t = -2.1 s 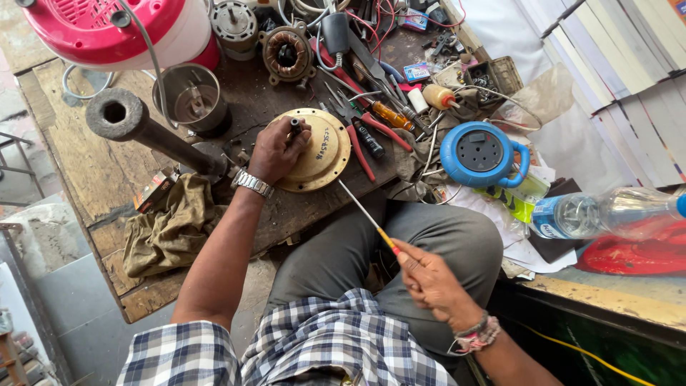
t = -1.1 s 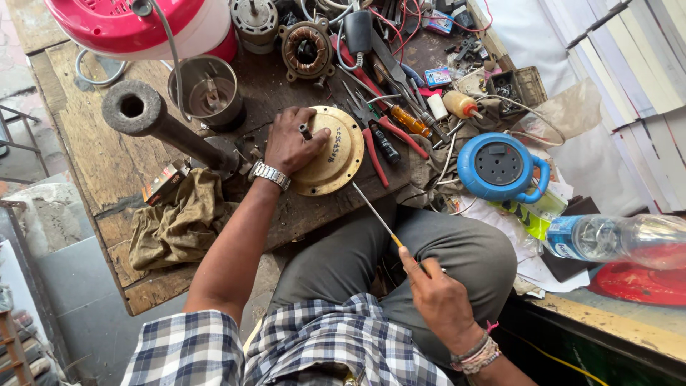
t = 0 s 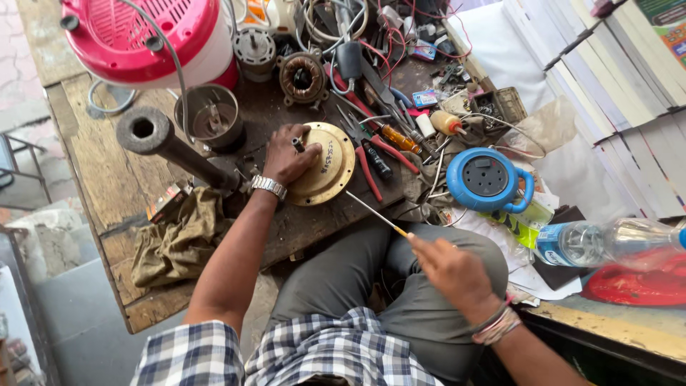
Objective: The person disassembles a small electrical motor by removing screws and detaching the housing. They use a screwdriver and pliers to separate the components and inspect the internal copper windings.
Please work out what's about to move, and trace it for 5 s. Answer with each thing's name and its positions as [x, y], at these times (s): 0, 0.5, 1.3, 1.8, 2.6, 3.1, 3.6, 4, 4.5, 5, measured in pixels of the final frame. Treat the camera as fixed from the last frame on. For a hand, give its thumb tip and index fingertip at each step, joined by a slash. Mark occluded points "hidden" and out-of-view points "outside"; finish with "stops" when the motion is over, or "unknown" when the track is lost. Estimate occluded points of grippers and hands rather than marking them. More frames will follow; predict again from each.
long screwdriver with red and yellow handle: [407, 236] [386, 253] [382, 256] [370, 265] [402, 215] [409, 189] [411, 184] [416, 204] [420, 182] [420, 151]
right hand: [415, 254]/[405, 229] [384, 269]/[389, 245] [382, 270]/[389, 247] [377, 275]/[361, 264] [409, 222]/[411, 222] [406, 189]/[409, 192] [408, 186]/[410, 187] [413, 208]/[416, 201] [418, 187]/[409, 176] [411, 153]/[412, 157]

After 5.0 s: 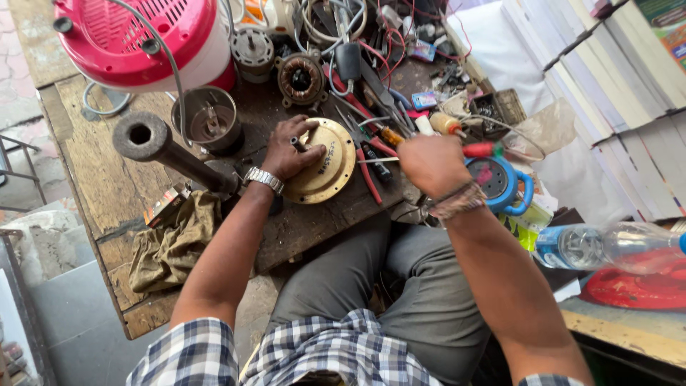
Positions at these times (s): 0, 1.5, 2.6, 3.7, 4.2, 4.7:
long screwdriver with red and yellow handle: [423, 155] [435, 176] [433, 181] [410, 146] [435, 187] [406, 159]
left hand: [323, 152]/[315, 124] [330, 198]/[329, 193] [331, 144]/[316, 106] [321, 132]/[312, 116] [325, 137]/[313, 120] [325, 137]/[312, 120]
right hand: [415, 158]/[415, 162] [414, 179]/[415, 171] [414, 181]/[415, 174] [376, 158]/[378, 164] [418, 185]/[411, 177] [391, 159]/[397, 154]

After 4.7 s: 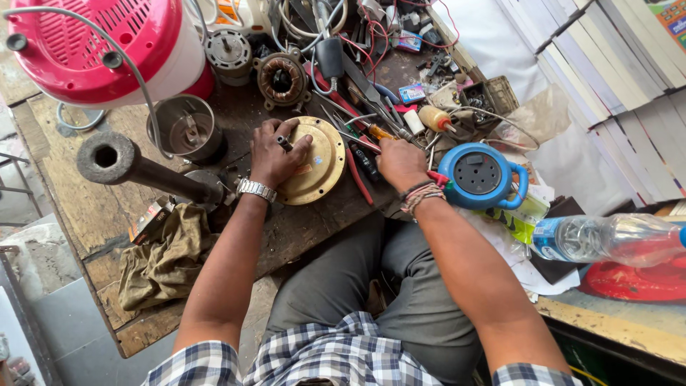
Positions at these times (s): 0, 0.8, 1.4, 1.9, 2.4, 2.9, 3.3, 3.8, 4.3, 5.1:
gold motor housing half with shaft and copper windings: [307, 160] [305, 159] [305, 159] [306, 160] [303, 159] [295, 165] [295, 165] [295, 165] [297, 162] [290, 164]
long screwdriver with red and yellow handle: [394, 158] [411, 146] [394, 153] [388, 156] [388, 156] [388, 156] [417, 163] [415, 172] [415, 161] [418, 152]
small green screwdriver: hidden [357, 130] [357, 130] [357, 130] [358, 134] [319, 194] [255, 223] [264, 228] [261, 217] [246, 209]
left hand: [309, 141]/[296, 123] [309, 138]/[295, 120] [309, 140]/[295, 121] [310, 141]/[295, 122] [308, 141]/[292, 123] [310, 195]/[312, 176] [260, 221]/[261, 214] [267, 227]/[267, 220] [266, 215]/[264, 209] [251, 205]/[247, 200]
right hand: [380, 157]/[386, 152] [395, 140]/[399, 136] [380, 153]/[385, 150] [353, 141]/[370, 142] [362, 145]/[374, 142] [337, 205]/[340, 203] [388, 158]/[393, 152] [388, 170]/[389, 162] [388, 159]/[388, 152] [392, 155]/[390, 150]

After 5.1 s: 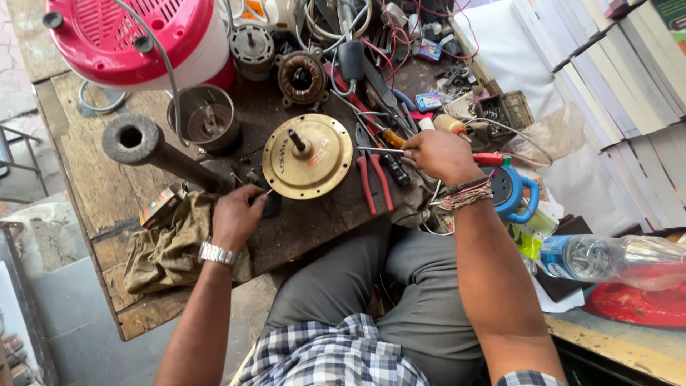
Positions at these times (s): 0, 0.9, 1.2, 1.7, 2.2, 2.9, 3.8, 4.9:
gold motor housing half with shaft and copper windings: [308, 157] [308, 158] [310, 153] [307, 155] [307, 155] [311, 154] [305, 148] [313, 143]
long screwdriver with red and yellow handle: [434, 154] [427, 156] [428, 149] [425, 148] [427, 146] [430, 145] [428, 144] [427, 138]
left hand: [266, 194]/[263, 189] [264, 196]/[263, 190] [268, 193]/[267, 188] [263, 190]/[263, 187] [262, 199]/[262, 191] [270, 186]/[265, 161] [266, 185]/[262, 182] [276, 176]/[266, 136]
right hand: [408, 155]/[407, 151] [397, 155]/[391, 149] [402, 154]/[393, 149] [399, 148]/[393, 142] [398, 150]/[395, 143] [383, 150]/[379, 143] [377, 147]/[372, 140] [379, 141]/[373, 138]

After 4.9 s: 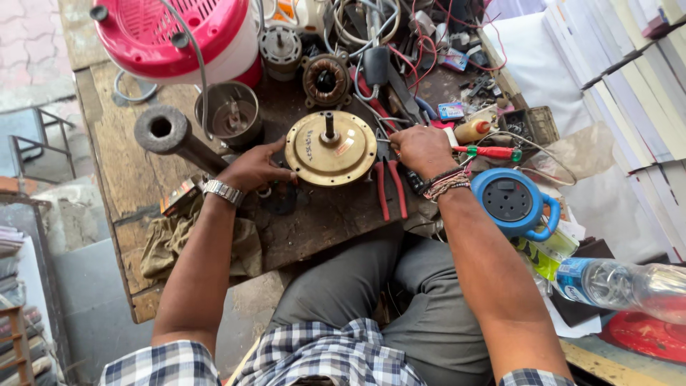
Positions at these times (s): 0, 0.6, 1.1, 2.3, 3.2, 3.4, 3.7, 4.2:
gold motor housing half with shaft and copper windings: [330, 147] [341, 168] [343, 167] [336, 173] [333, 180] stops
long screwdriver with red and yellow handle: [446, 148] [462, 166] [461, 166] [446, 154] [425, 184] [414, 173] [400, 159] [398, 172]
small green screwdriver: hidden [289, 195] [289, 195] hidden [405, 185] [396, 165] [394, 162] hidden
left hand: [292, 177]/[284, 138] [300, 203]/[299, 188] [298, 195]/[295, 189] [304, 201]/[295, 205] [403, 164]/[405, 158] [405, 164]/[399, 157] [410, 163]/[381, 150] [419, 196]/[404, 162]
right hand: [397, 149]/[390, 145] [408, 162]/[404, 155] [405, 162]/[407, 154] [396, 153]/[391, 155] [408, 123]/[407, 104] [403, 119]/[406, 103] [391, 120]/[392, 103] [397, 134]/[397, 117]

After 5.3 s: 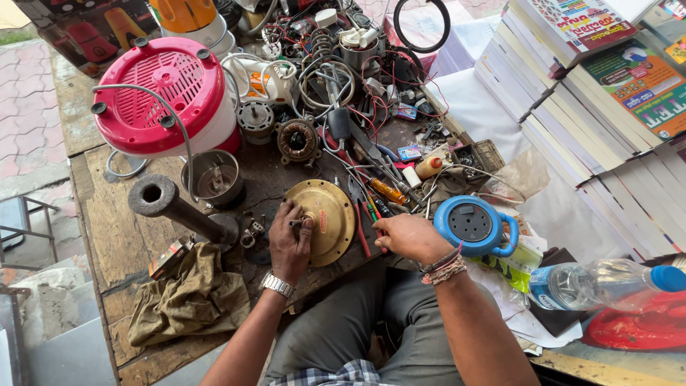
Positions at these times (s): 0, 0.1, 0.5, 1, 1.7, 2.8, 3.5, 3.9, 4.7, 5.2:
gold motor housing half with shaft and copper windings: [316, 222] [317, 222] [319, 222] [316, 222] [277, 236] [259, 261] [288, 245] [300, 232] [305, 194] [306, 197]
dark motor housing half with yellow ring: hidden hidden hidden hidden [319, 225] [320, 224] [404, 154] [400, 148] stops
left hand: [311, 221]/[299, 207] [313, 217]/[293, 197] [317, 206]/[289, 183] [308, 206]/[287, 185] [259, 216]/[281, 207] [242, 243]/[286, 234] [267, 225]/[307, 224] [294, 208]/[313, 208] [273, 174]/[283, 173] [269, 182]/[264, 171]
right hand: [377, 243]/[377, 226] [376, 244]/[377, 227] [375, 241]/[375, 225] [376, 241]/[375, 225] [374, 240]/[376, 224] [339, 226]/[342, 217] [414, 164]/[405, 168] [397, 166]/[383, 177] [367, 191]/[369, 185] [365, 194]/[367, 189]

